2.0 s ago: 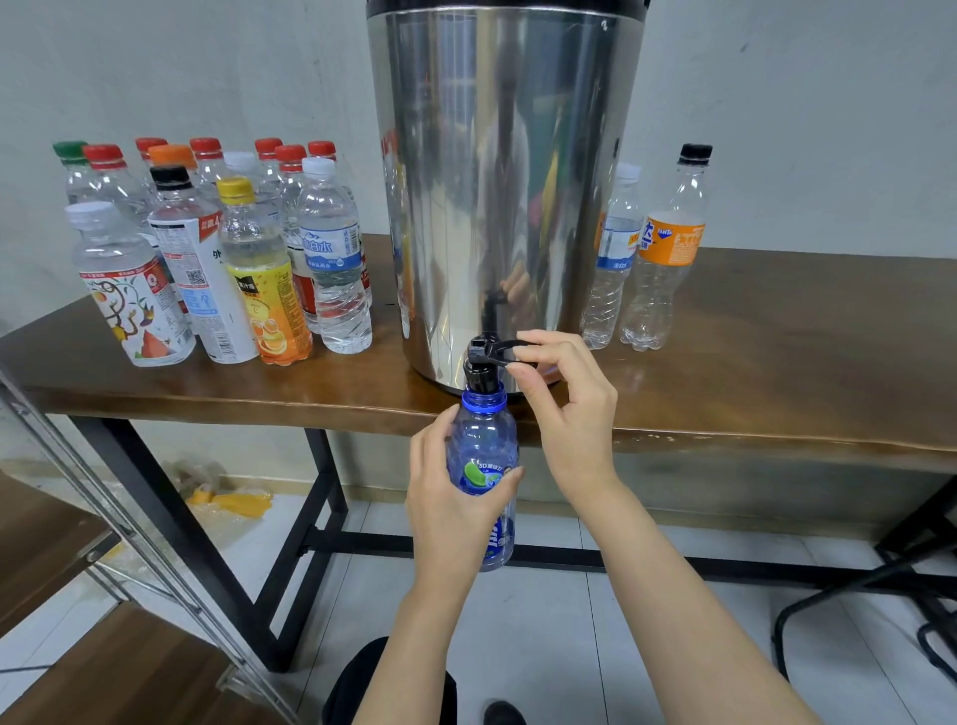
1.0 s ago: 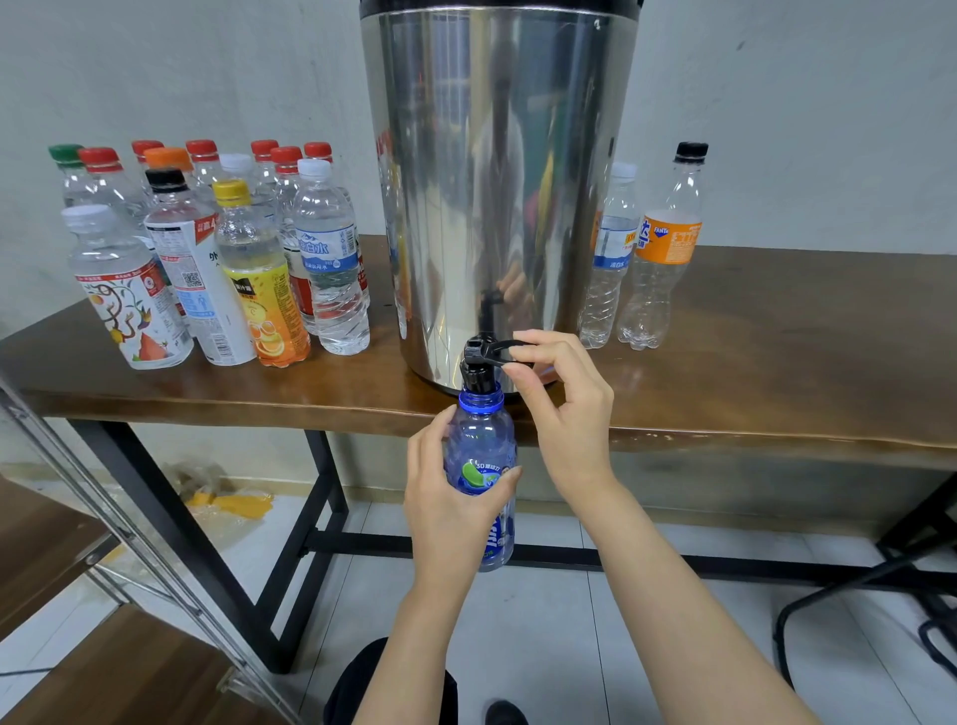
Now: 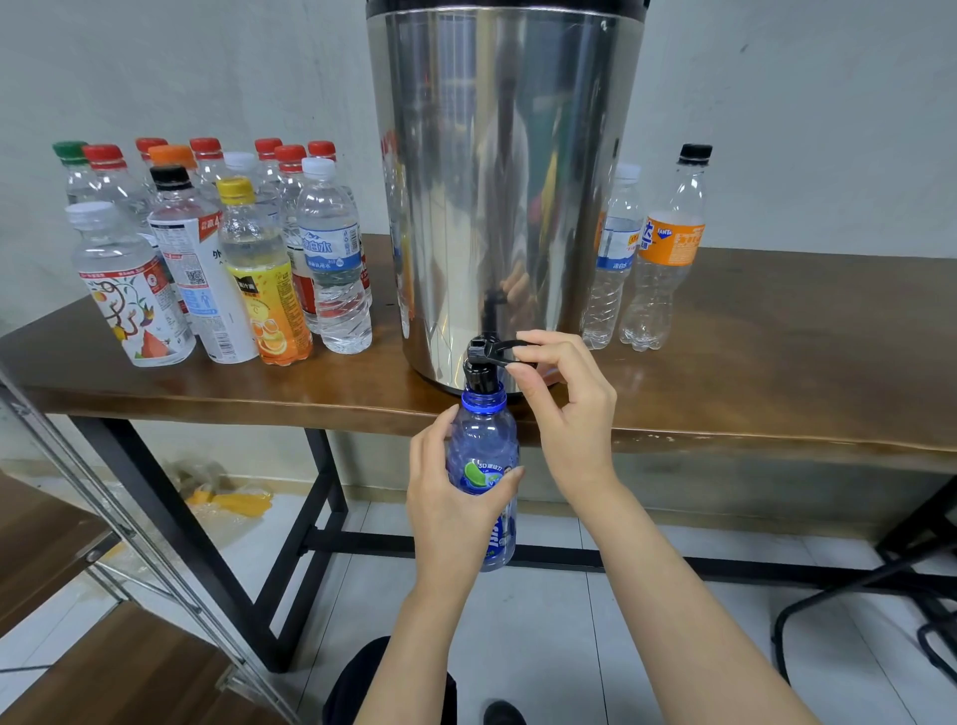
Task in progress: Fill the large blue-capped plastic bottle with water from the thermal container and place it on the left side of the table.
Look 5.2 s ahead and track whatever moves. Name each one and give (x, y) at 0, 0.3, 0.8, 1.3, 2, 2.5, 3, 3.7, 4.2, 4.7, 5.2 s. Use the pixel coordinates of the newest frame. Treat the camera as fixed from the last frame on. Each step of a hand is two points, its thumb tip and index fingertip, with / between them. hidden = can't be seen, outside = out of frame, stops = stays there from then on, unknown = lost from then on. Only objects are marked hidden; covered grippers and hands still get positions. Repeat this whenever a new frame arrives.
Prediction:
blue plastic bottle: (483, 478) (483, 479) (483, 479) (483, 478) (483, 478) (483, 479) (483, 479) (482, 480) (493, 504) (515, 521) (520, 529)
blue bottle cap: hidden hidden hidden hidden hidden hidden hidden hidden (591, 406) (558, 406) (544, 429)
black dispenser tap lever: (507, 351) (507, 352) (507, 352) (507, 351) (507, 351) (510, 355) (503, 364) (472, 323) stops
left hand: (519, 470)/(459, 409) (519, 470)/(459, 409) (518, 470)/(460, 410) (518, 472)/(461, 410) (518, 473)/(461, 409) (518, 473)/(462, 409) (520, 473)/(464, 410) (516, 475)/(464, 409) (531, 491)/(479, 430) (555, 524)/(502, 442) (563, 536)/(515, 444)
right hand: (519, 360)/(515, 354) (518, 361)/(514, 354) (519, 360)/(515, 354) (518, 362)/(514, 355) (518, 362)/(514, 353) (518, 367)/(514, 356) (521, 367)/(510, 357) (482, 315)/(478, 289) (572, 418)/(571, 380) (560, 431)/(531, 390) (508, 456)/(540, 419)

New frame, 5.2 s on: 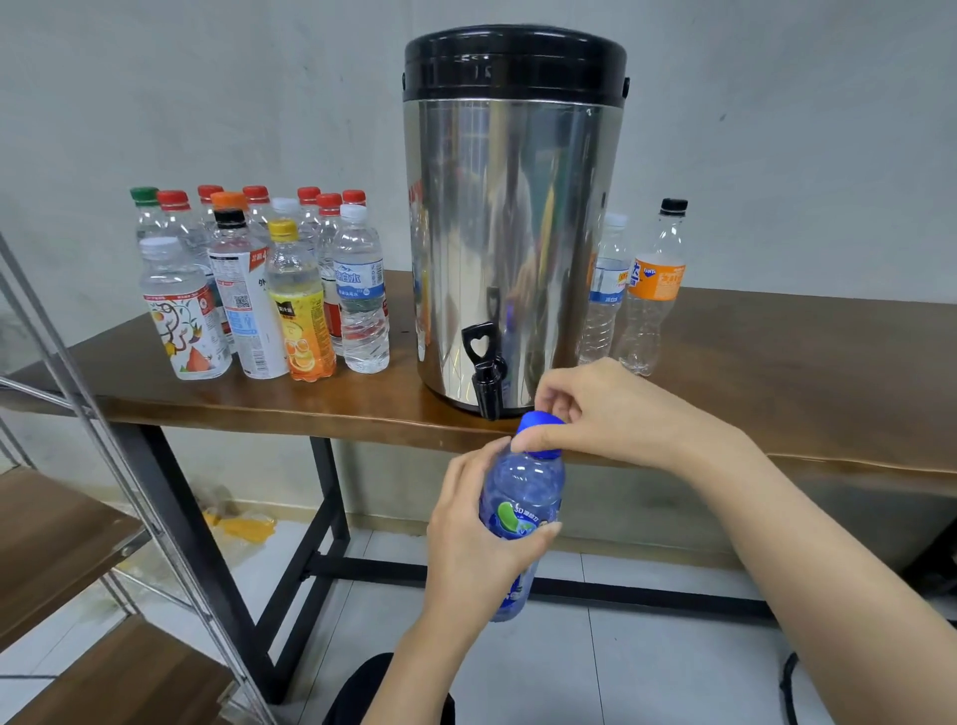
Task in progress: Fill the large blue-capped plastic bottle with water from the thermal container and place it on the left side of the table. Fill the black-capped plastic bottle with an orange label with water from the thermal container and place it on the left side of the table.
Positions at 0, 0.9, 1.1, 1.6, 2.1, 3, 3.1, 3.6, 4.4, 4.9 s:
blue plastic bottle: (519, 517) (425, 466) (352, 365) (340, 320) stops
blue bottle cap: (540, 429) (419, 373) (334, 273) (327, 246) (329, 238) stops
clear bottle with orange label: (652, 288) (652, 288) (652, 288) (652, 288) (652, 288) (652, 288) (652, 288) (652, 288) (675, 295) (694, 380)
black bottle cap: (674, 206) (674, 206) (674, 206) (674, 206) (674, 206) (674, 206) (674, 206) (674, 206) (706, 207) (756, 264)
left hand: (556, 527)/(515, 443) (461, 462)/(402, 391) (387, 350)/(315, 295) (383, 330)/(290, 278) (385, 362)/(312, 296) (591, 299)/(593, 277) (626, 340)/(633, 316) (634, 385)/(624, 358) (637, 387)/(627, 365) (627, 326)/(646, 310)
right hand: (509, 449)/(537, 423) (485, 345)/(491, 317) (459, 342)/(467, 310) (456, 354)/(458, 319) (459, 359)/(462, 318) (643, 389)/(648, 353) (658, 389)/(663, 353) (667, 352)/(705, 303) (652, 298)/(696, 266) (656, 389)/(710, 344)

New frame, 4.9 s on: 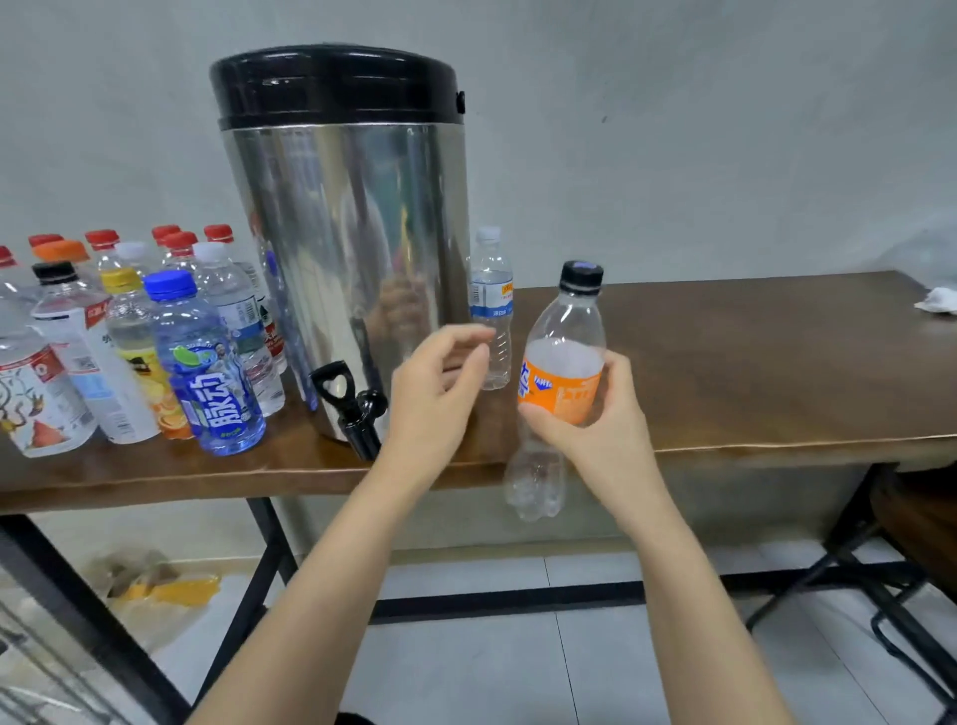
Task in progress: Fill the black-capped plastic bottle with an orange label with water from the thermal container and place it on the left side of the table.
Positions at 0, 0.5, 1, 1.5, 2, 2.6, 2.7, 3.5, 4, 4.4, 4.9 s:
clear bottle with orange label: (556, 396) (433, 526) (410, 559) (410, 559) (396, 562) (400, 554) (408, 552) (413, 559) (389, 546) (385, 542) (380, 536)
black bottle cap: (582, 277) (413, 421) (390, 462) (379, 467) (360, 474) (267, 446) (266, 443) hidden hidden hidden hidden
black dispenser tap lever: (335, 386) (335, 386) (335, 386) (335, 386) (335, 386) (335, 386) (335, 386) (335, 386) (338, 377) (338, 404) (318, 427)
left hand: (482, 349)/(497, 331) (396, 414)/(429, 387) (397, 452)/(418, 420) (384, 463)/(398, 427) (377, 464)/(393, 438) (295, 439)/(274, 423) (288, 436)/(268, 418) (317, 368)/(317, 337) (348, 379)/(356, 353) (341, 397)/(343, 389) (326, 434)/(329, 428)
right hand: (518, 411)/(569, 356) (393, 534)/(435, 438) (376, 560)/(407, 484) (367, 566)/(409, 482) (350, 568)/(393, 490) (355, 568)/(406, 489) (364, 565)/(413, 489) (376, 559)/(420, 492) (349, 540)/(397, 476) (344, 535)/(394, 475) (341, 526)/(393, 468)

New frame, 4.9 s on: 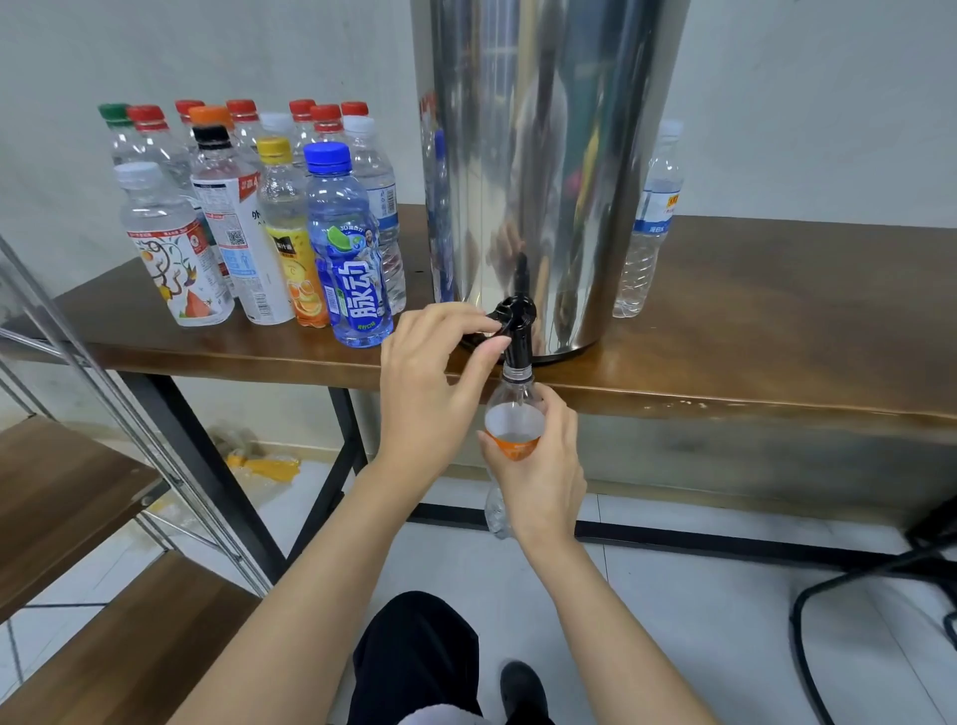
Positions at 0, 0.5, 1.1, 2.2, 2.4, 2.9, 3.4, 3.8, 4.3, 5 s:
left hand: (497, 333)/(495, 328) (461, 322)/(478, 320) (460, 326)/(478, 322) (461, 327)/(477, 319) (461, 327)/(476, 321) (464, 325)/(476, 313) (465, 328)/(476, 316) stops

